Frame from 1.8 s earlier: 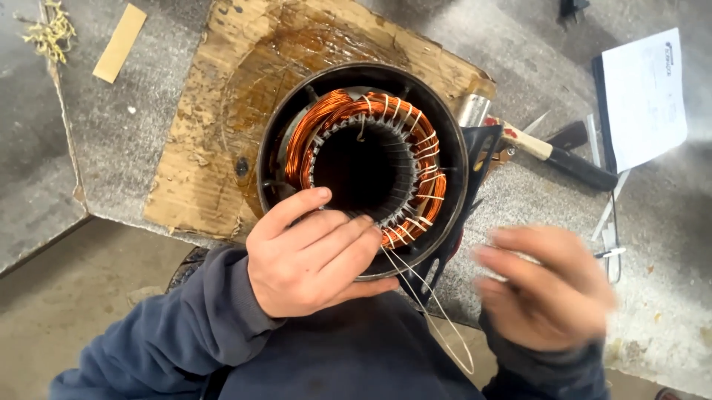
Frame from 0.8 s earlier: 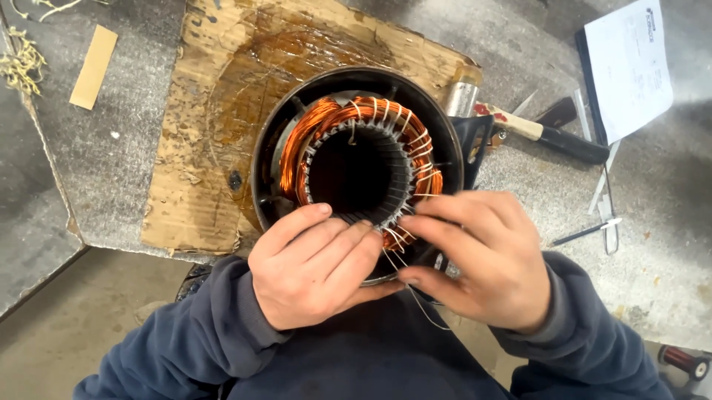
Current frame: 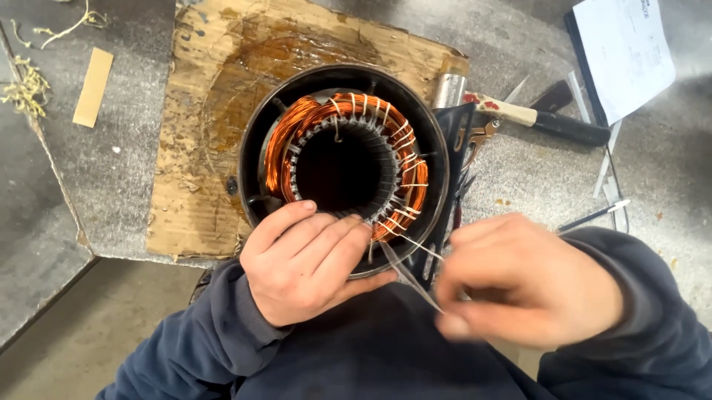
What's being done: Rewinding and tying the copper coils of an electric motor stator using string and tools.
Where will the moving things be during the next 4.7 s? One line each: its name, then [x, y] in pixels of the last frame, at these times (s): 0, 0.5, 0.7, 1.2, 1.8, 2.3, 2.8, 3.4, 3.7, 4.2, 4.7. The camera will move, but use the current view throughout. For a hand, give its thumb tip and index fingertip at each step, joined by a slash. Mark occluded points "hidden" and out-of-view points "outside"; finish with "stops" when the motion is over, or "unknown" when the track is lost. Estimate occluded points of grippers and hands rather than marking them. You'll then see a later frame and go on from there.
motor stator with copper coils: [343, 171] [347, 173] [352, 178] [358, 176] [362, 175] [366, 177] [356, 159] [348, 173] [350, 179] [350, 187] [353, 192]
white lacing string: [421, 267] [426, 220] [382, 200] [412, 264] [420, 278] [424, 254] [452, 264] [424, 260] [432, 264] [438, 273] [434, 278]
soft-faced mallet: [518, 114] [518, 114] [518, 114] [518, 114] [518, 114] [518, 114] [518, 114] [538, 110] [593, 75] [488, 167] [483, 153]
left hand: [389, 263]/[362, 224] [392, 261]/[364, 225] [390, 262]/[368, 229] [379, 255]/[380, 224] [395, 265]/[382, 227] [395, 283]/[416, 257] [434, 296]/[410, 294] [418, 291]/[407, 299] [440, 295]/[423, 304] [451, 309]/[431, 308] [437, 323]/[432, 313]
right hand: [448, 320]/[449, 301] [437, 254]/[416, 258] [401, 216]/[368, 236] [432, 296]/[407, 313] outside/[412, 385] [482, 396]/[448, 377] [548, 171]/[544, 164] [533, 124]/[540, 108] [561, 142]/[564, 109] [530, 185]/[480, 149] [520, 184]/[470, 150]

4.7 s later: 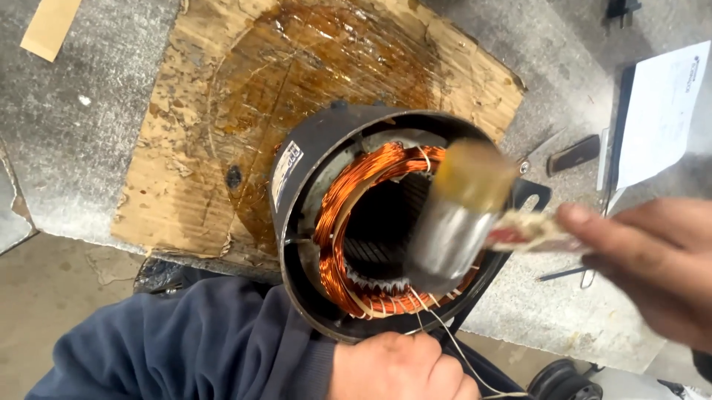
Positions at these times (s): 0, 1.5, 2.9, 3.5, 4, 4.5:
motor stator with copper coils: [392, 227] [408, 230] [393, 230] [382, 226] [489, 278] outside
white lacing string: [447, 336] [445, 334] [428, 347] [408, 342] [459, 380] hidden
soft-faced mallet: [551, 231] [524, 241] [547, 215] [518, 275] [552, 231] [546, 237]
left hand: [441, 386]/[439, 376] [449, 392]/[421, 385] [413, 391]/[394, 387] [377, 368]/[371, 368] outside outside
right hand: [572, 273]/[543, 229] [541, 292]/[517, 244] [572, 263]/[535, 216] [587, 302]/[551, 257] [541, 253]/[566, 223] [621, 392]/[615, 319]

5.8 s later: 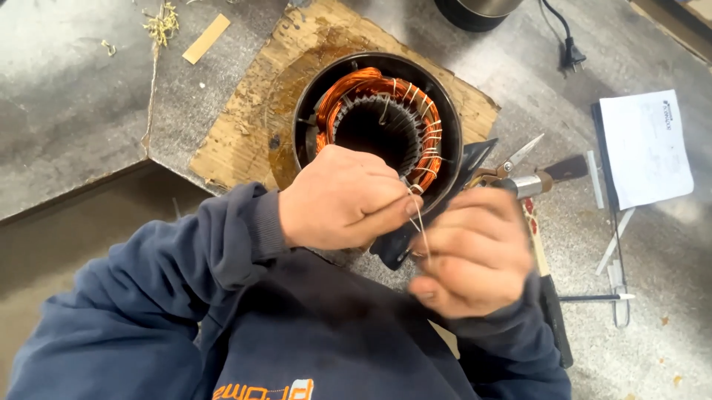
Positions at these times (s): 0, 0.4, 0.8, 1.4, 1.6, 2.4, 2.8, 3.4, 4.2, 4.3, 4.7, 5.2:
motor stator with copper coils: [378, 136] [368, 124] [371, 131] [368, 124] [367, 121] [356, 115] [356, 105] [358, 109] [350, 106] [350, 105] [357, 107] [363, 106]
white lacing string: [421, 228] [426, 242] [434, 270] [412, 270] [407, 268] [410, 270] [395, 257] [396, 257] [398, 237] [393, 230] [391, 232] [405, 216]
left hand: [416, 214]/[388, 215] [413, 209]/[384, 203] [381, 221]/[384, 175] [379, 198]/[375, 192] [377, 199]/[373, 194] [376, 196]/[367, 190] [377, 197]/[368, 189] [372, 200]/[367, 189] [374, 199]/[366, 192] stops
right hand: [422, 266]/[441, 261] [389, 209]/[388, 183] [390, 218]/[391, 204] [384, 237]/[385, 223] [383, 238]/[384, 224] [391, 234]/[387, 221] [394, 213]/[394, 187] [397, 210]/[391, 184] [405, 211]/[404, 197] [416, 220]/[416, 207] [393, 211]/[396, 175] [439, 243]/[429, 238]

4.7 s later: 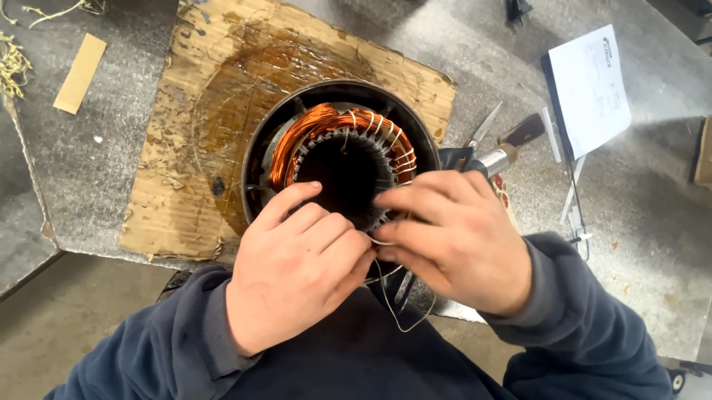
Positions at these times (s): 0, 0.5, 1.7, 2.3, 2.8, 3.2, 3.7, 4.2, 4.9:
motor stator with copper coils: [342, 181] [349, 175] [382, 189] [387, 204] [395, 250] [395, 250] [360, 206] [365, 186] [381, 199]
white lacing string: [395, 289] [410, 274] [423, 179] [449, 318] [492, 309] [472, 276] [485, 301] [479, 249] [472, 243]
left hand: [369, 251]/[358, 247] [370, 249]/[359, 243] [375, 248]/[368, 246] [381, 242]/[373, 234] [410, 288]/[418, 266] [431, 297]/[412, 295] [433, 290]/[401, 291] [434, 275]/[399, 271] [435, 259]/[396, 260]
right hand: [389, 258]/[386, 219] [464, 320]/[438, 292] [430, 213]/[395, 228] [483, 358]/[439, 344] [551, 390]/[472, 349] [537, 254]/[474, 237] [397, 250]/[369, 144] [380, 210]/[346, 135] [387, 238]/[356, 135]

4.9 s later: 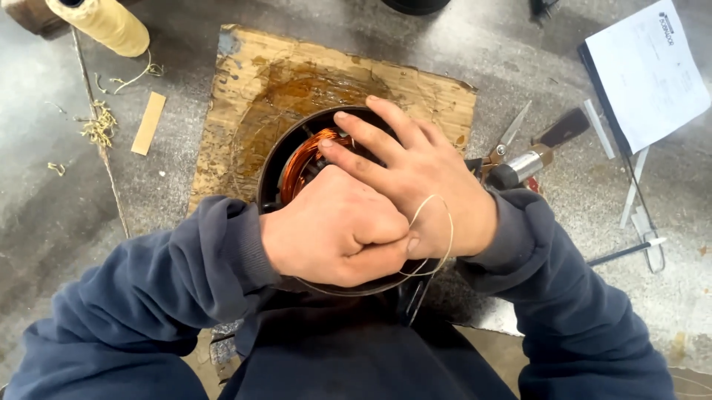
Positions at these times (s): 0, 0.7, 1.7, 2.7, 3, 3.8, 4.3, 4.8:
motor stator with copper coils: [354, 198] [353, 191] [343, 185] [333, 186] [329, 185] [335, 187] stops
white lacing string: [439, 236] [452, 265] [412, 311] [408, 293] [398, 299] [384, 282] [401, 266] [411, 265]
left hand: [402, 251]/[367, 252] [447, 272]/[414, 270] [355, 267]/[364, 238] [355, 258]/[366, 242] [353, 256]/[361, 242] [356, 259]/[361, 242] [358, 253]/[365, 238] [367, 251]/[365, 241]
right hand: [369, 233]/[325, 143] [376, 251]/[366, 228] [400, 268]/[403, 252] [416, 261]/[397, 232] [386, 257]/[376, 234] [382, 271]/[380, 235] [440, 328]/[456, 297] [442, 322]/[418, 315]

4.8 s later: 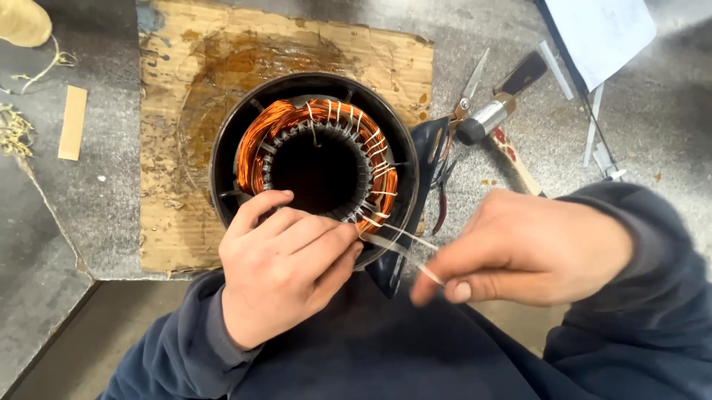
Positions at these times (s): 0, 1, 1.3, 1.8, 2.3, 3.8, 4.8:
motor stator with copper coils: [315, 173] [318, 153] [335, 164] [336, 162] [338, 190] stops
white lacing string: [407, 247] [389, 271] [392, 288] [382, 283] [424, 249] [411, 284] [399, 262]
flat dark brown wedge tool: [522, 73] [522, 73] [522, 73] [522, 73] [522, 73] [522, 73] [534, 102]
left hand: [356, 238]/[353, 228] [376, 238]/[354, 219] [385, 252]/[359, 230] [379, 248]/[355, 219] [373, 258]/[375, 240] [315, 312]/[290, 275] [349, 255]/[343, 253]
right hand: [451, 303]/[422, 299] [419, 291]/[392, 285] [471, 305]/[427, 297] [459, 338]/[461, 334] [442, 270]/[431, 297] [453, 209]/[457, 150] [544, 121]/[537, 79]

